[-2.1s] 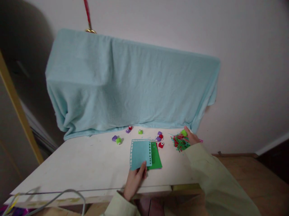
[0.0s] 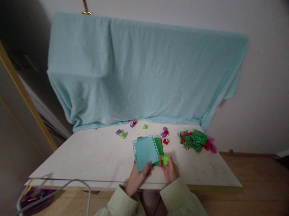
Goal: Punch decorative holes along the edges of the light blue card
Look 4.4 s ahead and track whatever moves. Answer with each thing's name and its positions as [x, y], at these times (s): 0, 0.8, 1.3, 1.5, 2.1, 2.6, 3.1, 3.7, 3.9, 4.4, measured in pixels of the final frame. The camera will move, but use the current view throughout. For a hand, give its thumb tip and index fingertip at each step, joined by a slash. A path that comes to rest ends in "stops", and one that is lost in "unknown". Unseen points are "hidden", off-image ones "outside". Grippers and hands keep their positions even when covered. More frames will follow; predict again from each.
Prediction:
lime green craft punch: [165, 160] [159, 160] stops
right hand: [170, 155]/[161, 158] [160, 162]/[156, 160] [161, 161]/[158, 160] [160, 162]/[157, 161] [160, 163]/[157, 161] [159, 163]/[157, 160] [156, 164]/[156, 164] [157, 164]/[157, 165] [157, 164]/[157, 165] [158, 163]/[157, 162]

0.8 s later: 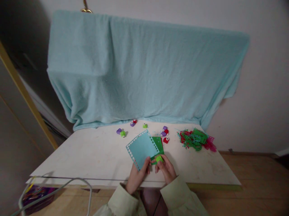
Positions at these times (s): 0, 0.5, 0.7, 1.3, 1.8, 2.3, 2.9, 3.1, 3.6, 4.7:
light blue card: [142, 149] [144, 150] [144, 150] [145, 150] [144, 150] [145, 150] [146, 150] [147, 150] [149, 152] [150, 152]

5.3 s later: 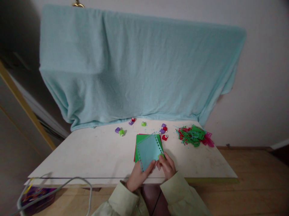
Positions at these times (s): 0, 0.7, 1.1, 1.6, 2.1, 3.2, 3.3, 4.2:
light blue card: [150, 150] [151, 149] [151, 149] [151, 148] [152, 149] [151, 148] [151, 148] [132, 143]
left hand: [153, 163]/[153, 168] [150, 158]/[150, 168] [149, 156]/[150, 170] [150, 157]/[150, 170] [150, 157]/[151, 170] [149, 156]/[150, 171] [149, 156]/[150, 171] [141, 153]/[144, 154]
right hand: [161, 155]/[159, 160] [162, 154]/[161, 159] [158, 157]/[157, 157] [157, 158]/[157, 159] [160, 156]/[158, 158] [157, 158]/[156, 158] [156, 159]/[155, 158] [155, 159]/[154, 159]

